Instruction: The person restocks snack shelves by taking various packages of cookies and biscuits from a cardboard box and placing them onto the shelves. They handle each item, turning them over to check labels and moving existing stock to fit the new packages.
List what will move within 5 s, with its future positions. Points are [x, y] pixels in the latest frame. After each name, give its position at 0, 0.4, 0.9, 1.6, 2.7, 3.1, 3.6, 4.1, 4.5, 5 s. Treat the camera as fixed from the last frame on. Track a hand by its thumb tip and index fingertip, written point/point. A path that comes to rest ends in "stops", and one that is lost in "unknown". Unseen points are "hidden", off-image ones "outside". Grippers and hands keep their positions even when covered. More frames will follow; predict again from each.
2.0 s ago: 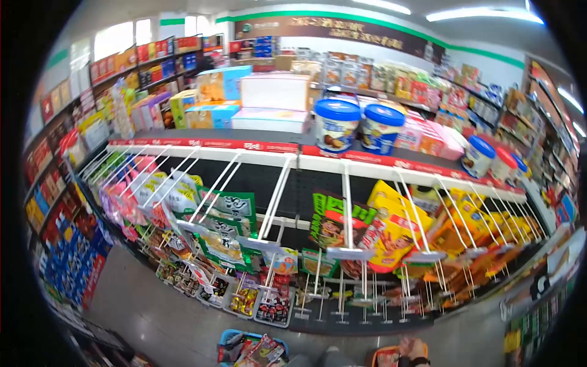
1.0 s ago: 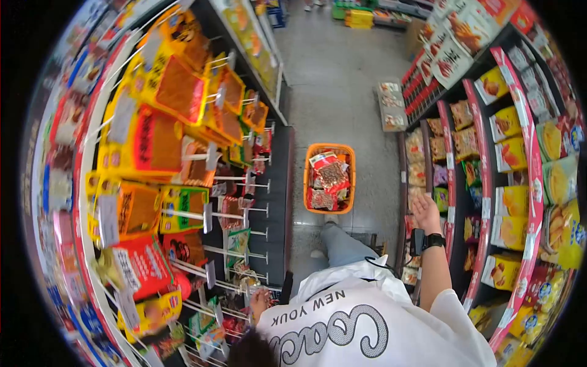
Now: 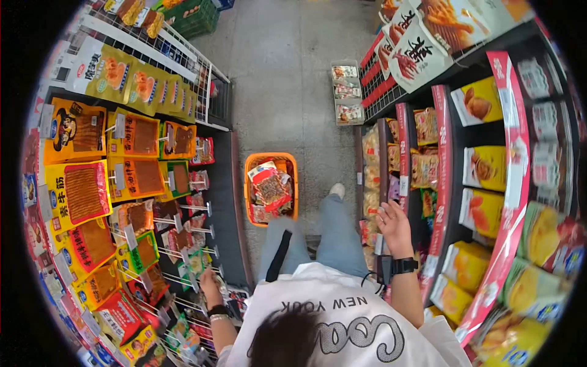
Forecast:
left hand: [208, 270]/[212, 271] [214, 219]/[216, 217] [203, 89]/[206, 89] outside [98, 38]/[100, 38] [82, 67]/[81, 71] [72, 104]/[72, 109] [70, 128]/[71, 131] [67, 151]/[69, 154] [67, 181]/[69, 180]
right hand: [395, 205]/[390, 202] [392, 121]/[385, 121] outside outside [95, 25]/[95, 26] [71, 63]/[71, 64] [56, 118]/[57, 119] [52, 163]/[53, 164] [55, 195]/[56, 196] [74, 244]/[75, 244]

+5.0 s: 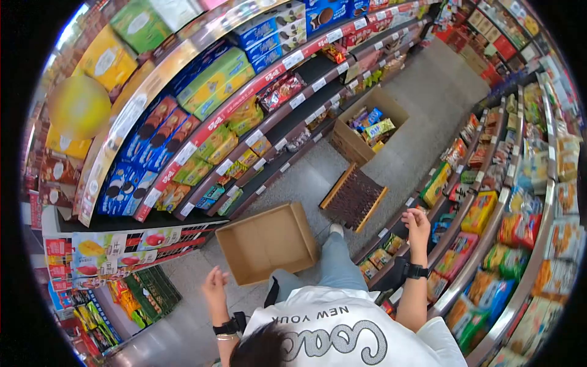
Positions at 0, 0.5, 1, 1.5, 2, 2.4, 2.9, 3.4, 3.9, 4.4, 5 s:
left hand: [219, 270]/[218, 265] [266, 239]/[256, 229] [261, 230]/[249, 219] [225, 251]/[216, 240] [223, 263]/[215, 256] [232, 252]/[227, 246] [263, 201]/[261, 199] [289, 222]/[287, 221] [325, 237]/[323, 236] [347, 158]/[345, 156] [375, 127]/[363, 126]
right hand: [411, 213]/[408, 210] [435, 190]/[432, 189] [441, 180]/[438, 179] [412, 163]/[411, 163] [403, 148]/[402, 148] [397, 126]/[396, 126] [365, 80]/[364, 82] [353, 113]/[352, 114] [392, 123]/[391, 123] [393, 125]/[393, 123] [387, 121]/[391, 118]

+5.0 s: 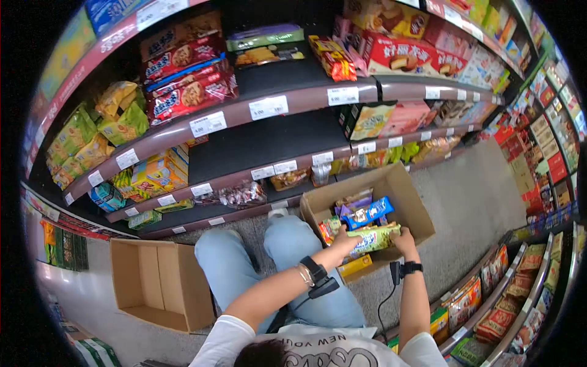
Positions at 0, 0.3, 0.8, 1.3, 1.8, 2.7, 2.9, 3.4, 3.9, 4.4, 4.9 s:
left hand: [361, 238]/[344, 226] [363, 239]/[349, 232] [351, 236]/[344, 231] [329, 230]/[317, 208] [205, 169]/[188, 149] [153, 138]/[134, 119] [154, 129]/[132, 110] [155, 115]/[133, 108] [162, 118]/[134, 104] [163, 116]/[137, 101] [161, 114]/[139, 100]
right hand: [391, 233]/[402, 229] [391, 233]/[400, 229] [390, 228]/[391, 227] [399, 215]/[399, 211] [287, 157]/[301, 141] [215, 113]/[230, 83] [210, 102]/[225, 75] [212, 93]/[228, 71] [213, 98]/[228, 71] [211, 96]/[227, 68] [210, 96]/[224, 68]

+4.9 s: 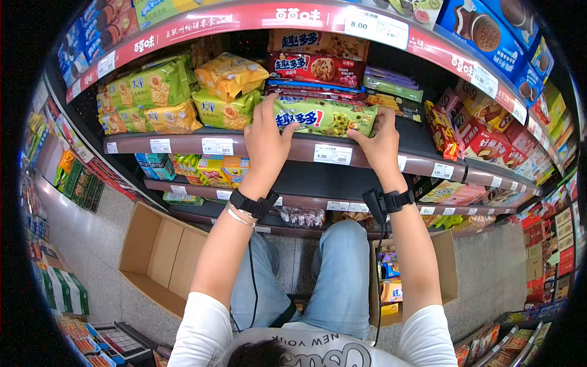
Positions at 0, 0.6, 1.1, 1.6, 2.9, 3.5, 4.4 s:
left hand: [294, 124]/[276, 96] [290, 121]/[279, 102] [378, 215]/[374, 191] [406, 272]/[402, 266] [374, 214]/[370, 202] [282, 108]/[268, 91] [290, 110]/[280, 86]
right hand: [351, 131]/[375, 112] [358, 126]/[372, 117] [429, 219]/[432, 215] [424, 276]/[431, 275] [436, 238]/[442, 229] [386, 125]/[400, 112] [370, 110]/[386, 99]

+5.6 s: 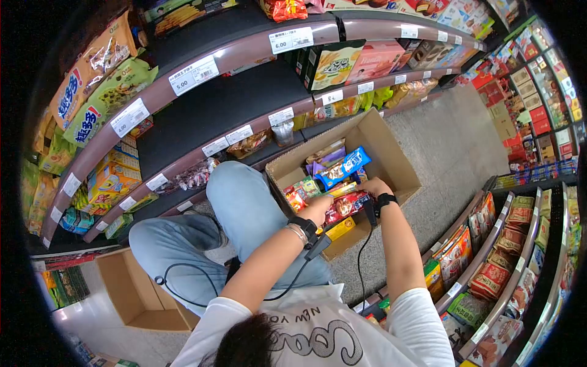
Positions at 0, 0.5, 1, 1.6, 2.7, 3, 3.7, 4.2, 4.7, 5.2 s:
dark red Chips Ahoy cookie pack: [347, 206] [352, 196] [333, 173] [300, 172] [134, 193] [56, 181] hidden [65, 58] [69, 62] [75, 56]
left hand: [333, 200]/[332, 199] [343, 195]/[341, 192] [300, 167]/[304, 166] [252, 165]/[264, 161] [123, 206]/[114, 187] [53, 190]/[50, 177] unknown
right hand: [357, 189]/[363, 189] [362, 183]/[369, 182] [365, 181]/[367, 149] [345, 166]/[352, 152] [214, 158]/[226, 106] [114, 126]/[119, 89] [93, 20]/[106, 5] [112, 19]/[127, 3] [106, 24]/[125, 6] [131, 7]/[145, 4]

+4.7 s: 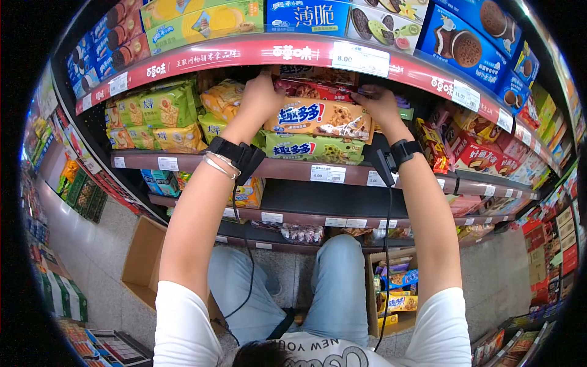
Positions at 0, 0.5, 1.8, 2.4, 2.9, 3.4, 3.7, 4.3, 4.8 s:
yellow Chips Ahoy cookie pack: [401, 303] [401, 303] [401, 303] [401, 303] [401, 301] [421, 278] [425, 259] [387, 241] [367, 241]
left hand: [283, 87]/[270, 75] [280, 87]/[272, 71] [395, 252]/[396, 240] [403, 292]/[397, 290] [397, 296]/[395, 296] [405, 268]/[402, 267] [403, 241]/[398, 238] [363, 242]/[349, 219] [350, 242]/[344, 227]
right hand: [352, 94]/[362, 90] [367, 97]/[370, 99] [431, 219]/[430, 216] [422, 279]/[422, 281] [411, 294]/[409, 299] [434, 278]/[434, 282] [442, 267]/[441, 265] [400, 256]/[407, 247] [374, 256]/[377, 245]

